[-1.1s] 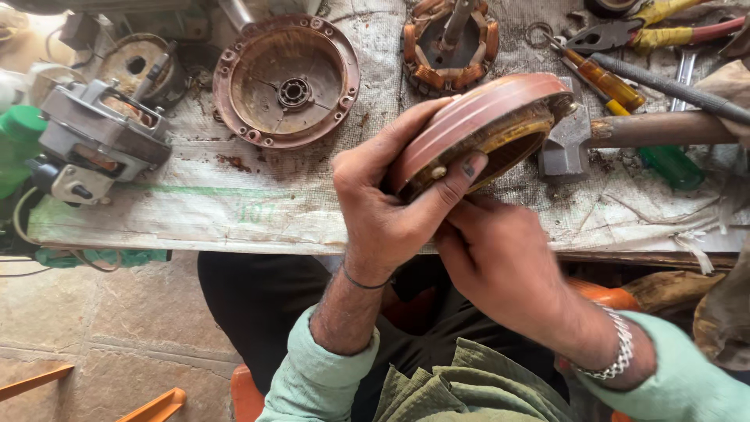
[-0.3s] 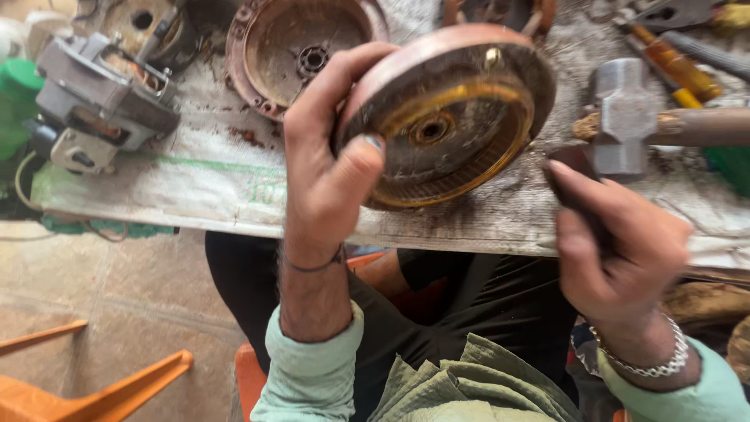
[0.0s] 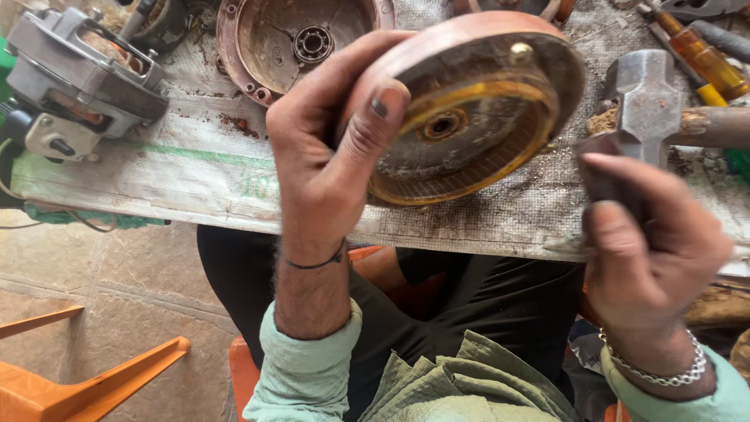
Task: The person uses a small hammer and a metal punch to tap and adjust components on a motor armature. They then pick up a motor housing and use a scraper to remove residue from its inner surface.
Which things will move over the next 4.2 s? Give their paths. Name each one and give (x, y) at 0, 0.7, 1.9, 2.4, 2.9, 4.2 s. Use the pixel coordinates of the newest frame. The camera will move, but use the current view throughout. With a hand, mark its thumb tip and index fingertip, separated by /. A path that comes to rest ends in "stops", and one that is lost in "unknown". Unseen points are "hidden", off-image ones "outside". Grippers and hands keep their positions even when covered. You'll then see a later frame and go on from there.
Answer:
round reddish-brown motor housing with yellow inner ring: (461, 110) (510, 104) (522, 80) (520, 78) (531, 84) (521, 92)
folded piece of brown sandpaper: (609, 182) (659, 189) (559, 179) (577, 175) (569, 199) (583, 182)
left hand: (392, 106)/(402, 52) (446, 120)/(442, 67) (546, 186)/(533, 131) (534, 177)/(535, 141) (537, 202)/(539, 171) (518, 183)/(534, 145)
right hand: (615, 207)/(612, 173) (722, 198)/(651, 179) (590, 188)/(605, 149) (648, 170)/(619, 136) (580, 220)/(608, 175) (654, 178)/(651, 164)

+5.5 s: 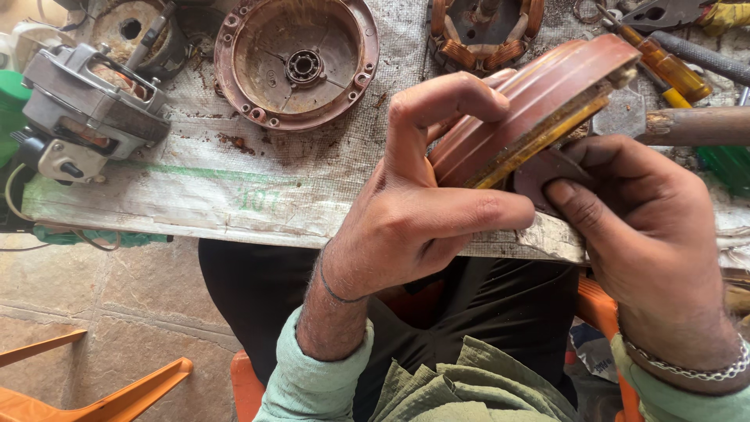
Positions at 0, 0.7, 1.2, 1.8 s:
round reddish-brown motor housing with yellow inner ring: (533, 113) (523, 99) (509, 94) (498, 91)
folded piece of brown sandpaper: (548, 193) (550, 211) (554, 185) (545, 199)
left hand: (518, 215)/(522, 231) (541, 235)/(525, 176) (542, 226)/(517, 168) (484, 173)/(486, 108)
right hand: (560, 186)/(554, 156) (562, 211)/(554, 189) (556, 211)/(548, 179) (532, 214)/(531, 174)

